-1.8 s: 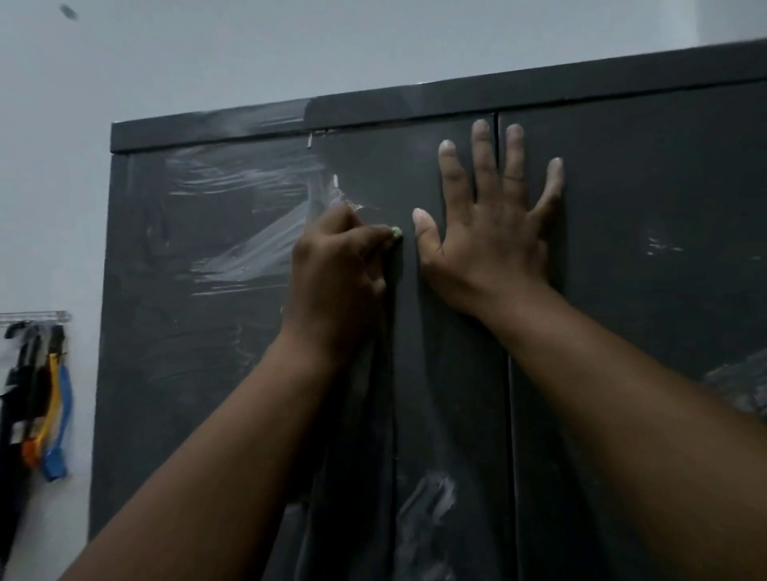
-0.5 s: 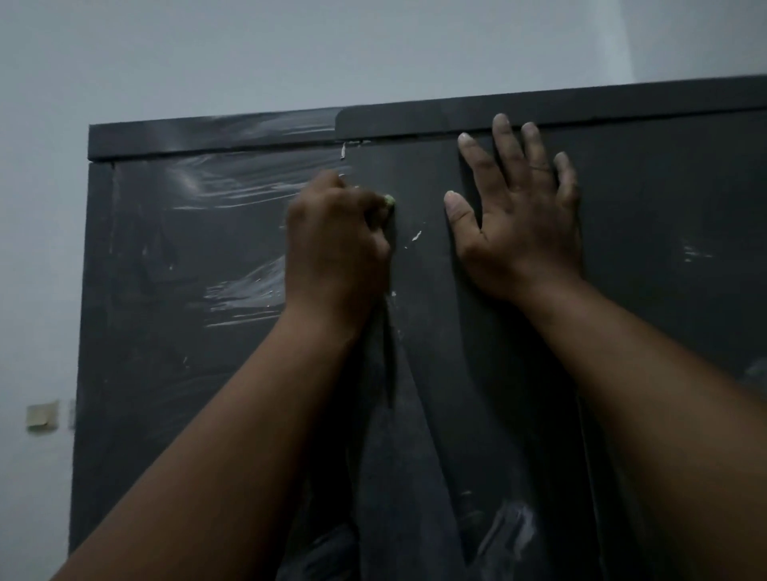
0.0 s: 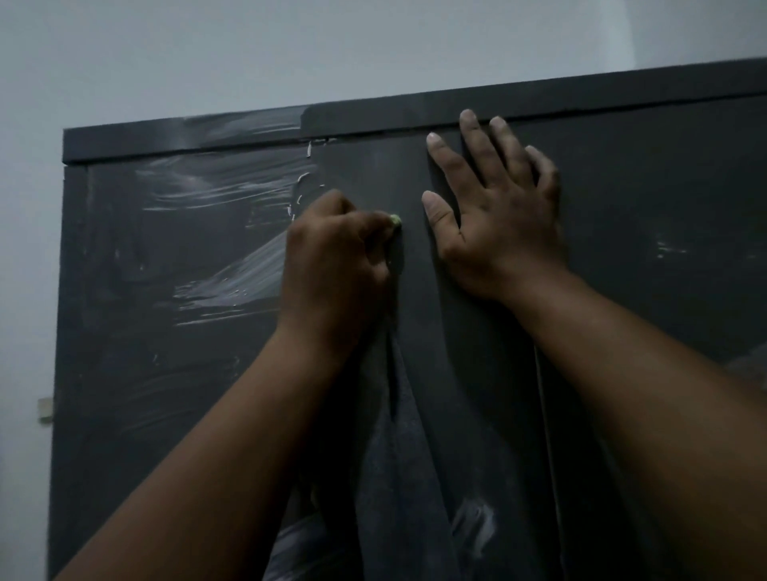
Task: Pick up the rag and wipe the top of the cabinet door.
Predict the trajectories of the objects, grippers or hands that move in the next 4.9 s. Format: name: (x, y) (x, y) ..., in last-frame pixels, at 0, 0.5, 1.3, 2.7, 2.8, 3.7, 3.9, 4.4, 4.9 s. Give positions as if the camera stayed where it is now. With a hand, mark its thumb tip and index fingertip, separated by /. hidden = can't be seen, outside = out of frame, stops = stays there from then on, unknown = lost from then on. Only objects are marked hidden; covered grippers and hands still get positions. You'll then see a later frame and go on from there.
gray and green rag: (381, 461) (365, 475) (293, 431) (325, 382) (324, 382) (332, 391) (322, 383) (329, 374) (337, 367)
left hand: (381, 233)/(386, 225) (373, 248)/(380, 233) (268, 163)/(268, 159) (299, 129)/(300, 130) (326, 137)/(328, 141) (300, 134)/(299, 143) (337, 126)/(335, 131) (320, 133)/(332, 129) (336, 129)/(346, 123)
right hand: (433, 191)/(442, 133) (434, 204)/(447, 140) (431, 213)/(447, 147) (399, 153)/(422, 88) (399, 155)/(422, 87) (402, 160)/(424, 94) stops

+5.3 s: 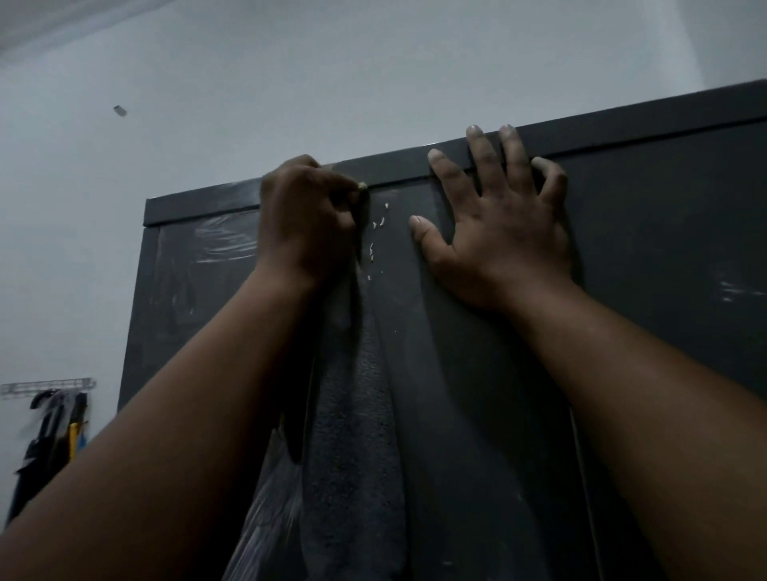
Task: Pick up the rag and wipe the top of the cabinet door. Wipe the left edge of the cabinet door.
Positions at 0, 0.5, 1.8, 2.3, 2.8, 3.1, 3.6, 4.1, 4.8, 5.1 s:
gray and green rag: (348, 419) (337, 436) (340, 474) (361, 479) (381, 470) (376, 427) (375, 534) (391, 503) (388, 490) (407, 485)
left hand: (355, 197)/(366, 189) (363, 229)/(366, 223) (343, 233)/(352, 225) (365, 243)/(372, 231) (386, 238)/(394, 238) (362, 192)/(375, 184) (377, 296)/(382, 286) (358, 245)/(369, 249) (313, 201)/(301, 161) (311, 196)/(303, 161)
right hand: (419, 214)/(442, 148) (421, 215)/(442, 149) (422, 219)/(445, 151) (424, 224)/(445, 155) (427, 227)/(446, 160) (428, 233)/(448, 164) (424, 278)/(424, 255) (401, 282)/(408, 236) (370, 278)/(369, 281) (405, 261)/(411, 280)

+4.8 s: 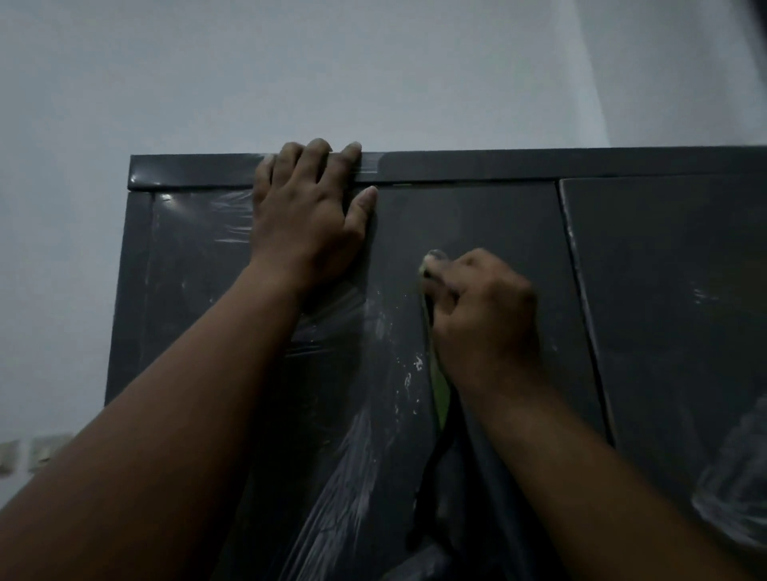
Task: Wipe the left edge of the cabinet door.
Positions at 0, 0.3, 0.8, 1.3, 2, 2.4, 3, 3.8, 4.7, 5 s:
gray and green rag: (473, 473) (488, 467) (486, 434) (472, 402) (430, 418) (439, 407) (448, 376) (387, 361) (346, 368) (367, 356)
left hand: (368, 187)/(347, 143) (373, 182)/(348, 142) (367, 184)/(347, 140) (368, 183)/(346, 141) (363, 185)/(346, 142) (358, 183)/(343, 139) (321, 169)/(303, 141) (286, 154)/(288, 154) (261, 159)/(256, 149) (254, 165)/(257, 149)
right hand: (438, 271)/(432, 274) (475, 257)/(473, 276) (475, 232)/(473, 219) (453, 209)/(459, 196) (407, 212)/(410, 221) (406, 196)/(406, 198) (436, 173)/(439, 164) (349, 160)/(347, 162) (295, 159)/(303, 171) (336, 144)/(343, 148)

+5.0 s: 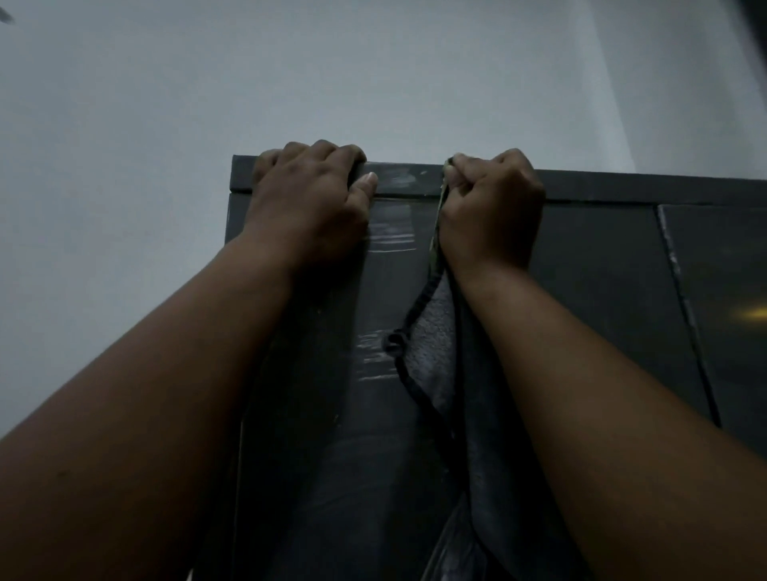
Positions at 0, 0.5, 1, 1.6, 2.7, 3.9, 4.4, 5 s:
gray and green rag: (470, 377) (451, 373) (427, 375) (357, 401) (313, 434) (301, 472) (318, 501) (332, 485)
left hand: (368, 173)/(358, 158) (306, 153)/(306, 159) (268, 151)/(281, 163) (239, 164)/(269, 157) (229, 171)/(252, 148) (227, 173)/(252, 155) (231, 178)/(254, 155) (229, 180)/(251, 153)
right hand: (458, 158)/(455, 162) (429, 154)/(423, 166) (407, 158)/(400, 167) (309, 169)/(317, 193) (245, 207)/(253, 221) (244, 242)/(248, 242) (282, 260)/(287, 264) (298, 244)/(304, 250)

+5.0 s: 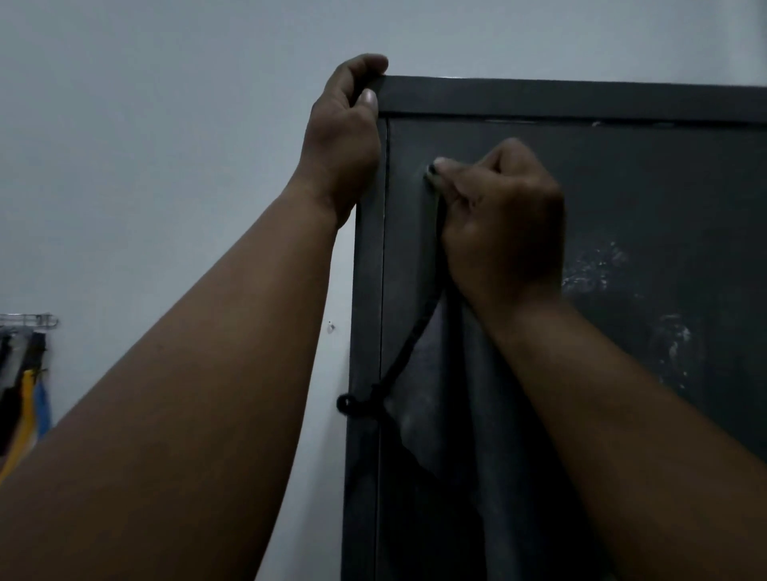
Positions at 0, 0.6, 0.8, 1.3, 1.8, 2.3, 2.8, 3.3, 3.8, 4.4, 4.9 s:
gray and green rag: (470, 407) (457, 406) (430, 438) (427, 376) (429, 368) (423, 392) (420, 386) (406, 413) (405, 430) (414, 389) (418, 394)
left hand: (361, 103)/(381, 73) (361, 104)/(380, 76) (361, 106)/(381, 76) (361, 105)/(383, 74) (360, 102)/(382, 71) (359, 106)/(381, 77) (361, 107)/(381, 79) (366, 112)/(360, 82) (361, 151)/(360, 126) (357, 161)/(361, 127) (358, 176)/(364, 147)
right hand: (444, 166)/(442, 175) (436, 161)/(432, 174) (389, 194)/(390, 207) (392, 126)/(396, 160) (407, 125)/(404, 154) (401, 150)/(399, 178) (399, 148)/(396, 171) (397, 184)/(389, 201) (387, 179)/(386, 204) (392, 140)/(395, 161) (392, 138)/(396, 155)

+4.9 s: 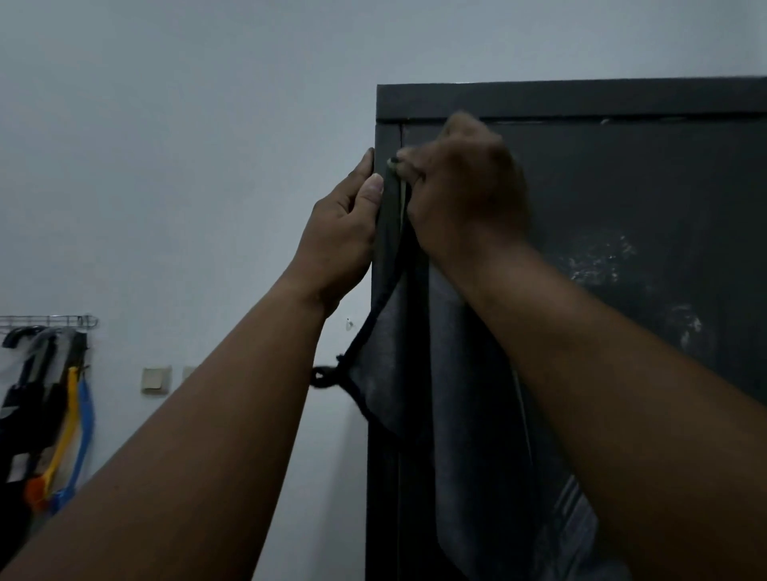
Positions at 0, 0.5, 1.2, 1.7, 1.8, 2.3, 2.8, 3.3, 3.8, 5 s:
gray and green rag: (434, 383) (442, 444) (453, 429) (477, 428) (466, 474) (430, 456) (439, 435) (450, 428) (414, 463) (487, 502)
left hand: (373, 180)/(379, 152) (371, 188)/(372, 158) (373, 197)/(382, 172) (372, 194)/(383, 171) (370, 197)/(380, 175) (371, 201)/(378, 180) (374, 202)/(381, 179) (374, 207)/(376, 183) (372, 216)/(373, 191) (376, 221)/(376, 193)
right hand: (405, 145)/(409, 159) (410, 215)/(408, 229) (434, 192)/(431, 214) (438, 177)/(442, 211) (405, 219)/(409, 246) (409, 208)/(416, 246) (421, 185)/(432, 223) (420, 181)/(428, 219) (405, 211)/(409, 238) (462, 272)/(462, 288)

